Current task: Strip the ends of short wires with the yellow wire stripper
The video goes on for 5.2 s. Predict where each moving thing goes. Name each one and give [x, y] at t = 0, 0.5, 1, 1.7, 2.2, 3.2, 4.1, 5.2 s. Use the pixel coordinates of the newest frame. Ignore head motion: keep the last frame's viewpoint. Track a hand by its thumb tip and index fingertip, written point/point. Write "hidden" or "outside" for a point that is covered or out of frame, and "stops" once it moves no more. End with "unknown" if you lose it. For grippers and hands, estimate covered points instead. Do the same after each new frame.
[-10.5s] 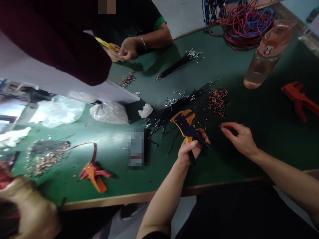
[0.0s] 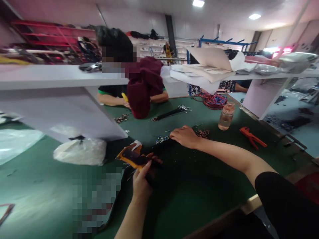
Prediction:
yellow wire stripper: [136, 159] [171, 152] [191, 149] [192, 150] [193, 152] [189, 153] [192, 154] [195, 153]
short black wire: hidden [217, 150] [215, 156] [216, 152] [224, 147] [224, 146] [225, 148] [230, 144]
left hand: [151, 160]/[152, 155] [180, 160]/[179, 153] [197, 156]/[197, 148] [197, 157]/[199, 149] [201, 159]/[198, 153] [197, 161]/[197, 155] [200, 163]/[199, 156] [206, 167]/[204, 157]
right hand: [171, 138]/[171, 139] [205, 154]/[203, 152] [205, 158]/[201, 160] [205, 153]/[201, 151] [211, 148]/[207, 154] [213, 146]/[208, 152] [210, 151]/[207, 155] [214, 146]/[213, 151]

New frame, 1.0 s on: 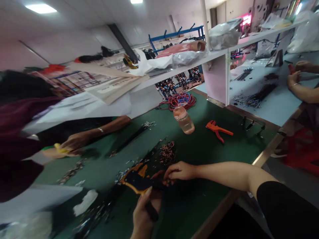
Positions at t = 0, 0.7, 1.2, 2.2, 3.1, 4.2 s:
yellow wire stripper: [139, 183] [142, 182] [146, 182] [139, 188] [144, 187] [142, 187]
short black wire: [180, 170] [181, 165] [186, 157] [184, 156] [186, 158] [186, 154]
left hand: [150, 186]/[152, 173] [150, 187]/[155, 174] [155, 188]/[157, 178] [147, 194]/[156, 180] [151, 195]/[159, 181] [153, 201]/[159, 183]
right hand: [167, 180]/[162, 185] [164, 175]/[161, 173] [167, 167]/[169, 173] [167, 165]/[169, 171] [165, 173]/[168, 175] [167, 165]/[172, 169]

